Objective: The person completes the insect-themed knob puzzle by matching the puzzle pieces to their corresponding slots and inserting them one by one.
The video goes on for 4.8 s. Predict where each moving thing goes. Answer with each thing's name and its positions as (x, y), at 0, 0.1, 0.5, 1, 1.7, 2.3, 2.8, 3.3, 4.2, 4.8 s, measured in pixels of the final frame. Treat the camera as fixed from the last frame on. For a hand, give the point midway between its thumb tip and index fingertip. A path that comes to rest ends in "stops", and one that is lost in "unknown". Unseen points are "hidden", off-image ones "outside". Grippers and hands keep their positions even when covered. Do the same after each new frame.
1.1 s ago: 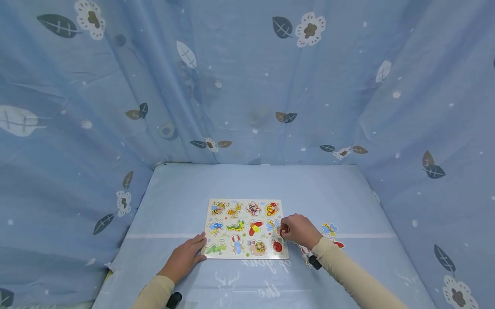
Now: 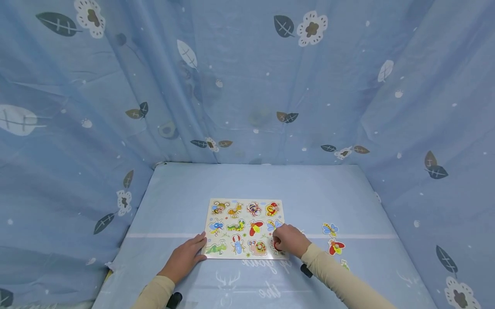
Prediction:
blue-winged yellow dragonfly puzzle piece: (330, 229) (330, 229) (330, 229) (330, 229) (330, 229) (329, 229) (330, 230) (317, 224) (273, 225) (273, 226)
right hand: (275, 247) (275, 246) (274, 247) (274, 247) (304, 231) (328, 232) (329, 232) (317, 225) (275, 227) (273, 228)

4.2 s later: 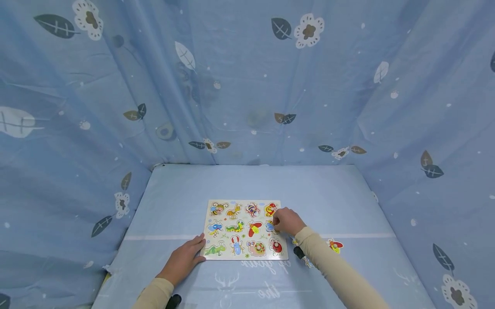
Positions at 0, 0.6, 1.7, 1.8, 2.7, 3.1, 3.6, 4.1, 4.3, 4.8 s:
blue mosquito puzzle piece: hidden hidden (297, 240) (298, 240) (281, 229) (253, 224) (216, 228) stops
right hand: (273, 228) (272, 229) (295, 239) (295, 240) (284, 230) (255, 225) (217, 227) (211, 231) stops

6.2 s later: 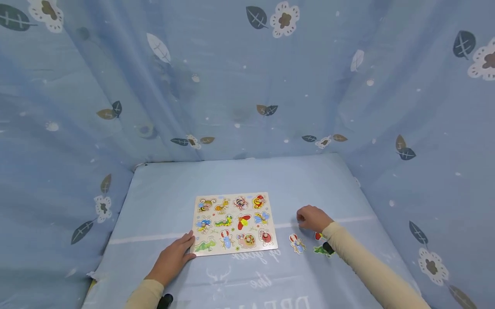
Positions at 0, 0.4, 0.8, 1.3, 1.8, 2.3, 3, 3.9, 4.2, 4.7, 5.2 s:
red-winged yellow firefly puzzle piece: (319, 235) (321, 232) (322, 233) (322, 233) (297, 223) (253, 219) (242, 222) stops
right hand: (298, 225) (319, 234) (320, 235) (319, 235) (295, 223) (253, 218) (239, 222) (249, 221) (269, 226) (295, 241) (296, 245)

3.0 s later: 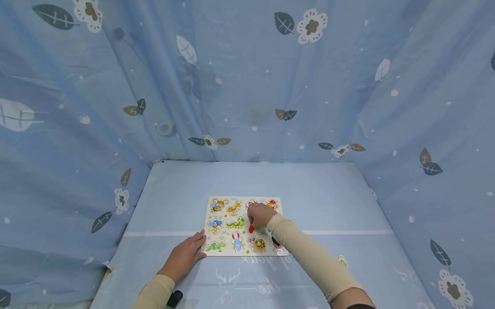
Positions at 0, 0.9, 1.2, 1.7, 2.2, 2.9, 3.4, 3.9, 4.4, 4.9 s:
blue stag beetle puzzle piece: (308, 252) (308, 252) (308, 252) (307, 251) (307, 251) (291, 242) (254, 239) (236, 242) stops
right hand: (251, 225) (261, 225) (281, 231) (307, 249) (308, 253) (290, 242) (252, 236) (233, 242) stops

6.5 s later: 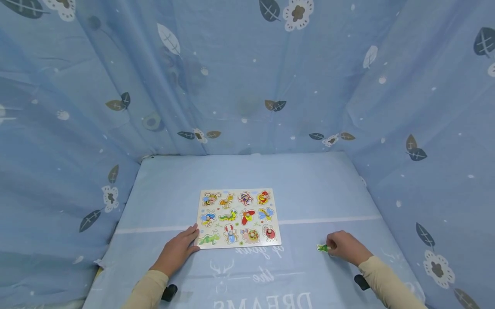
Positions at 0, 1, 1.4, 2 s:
green mantis puzzle piece: (326, 248) (309, 240) (272, 226) (210, 238)
right hand: (327, 252) (310, 241) (273, 227) (217, 234)

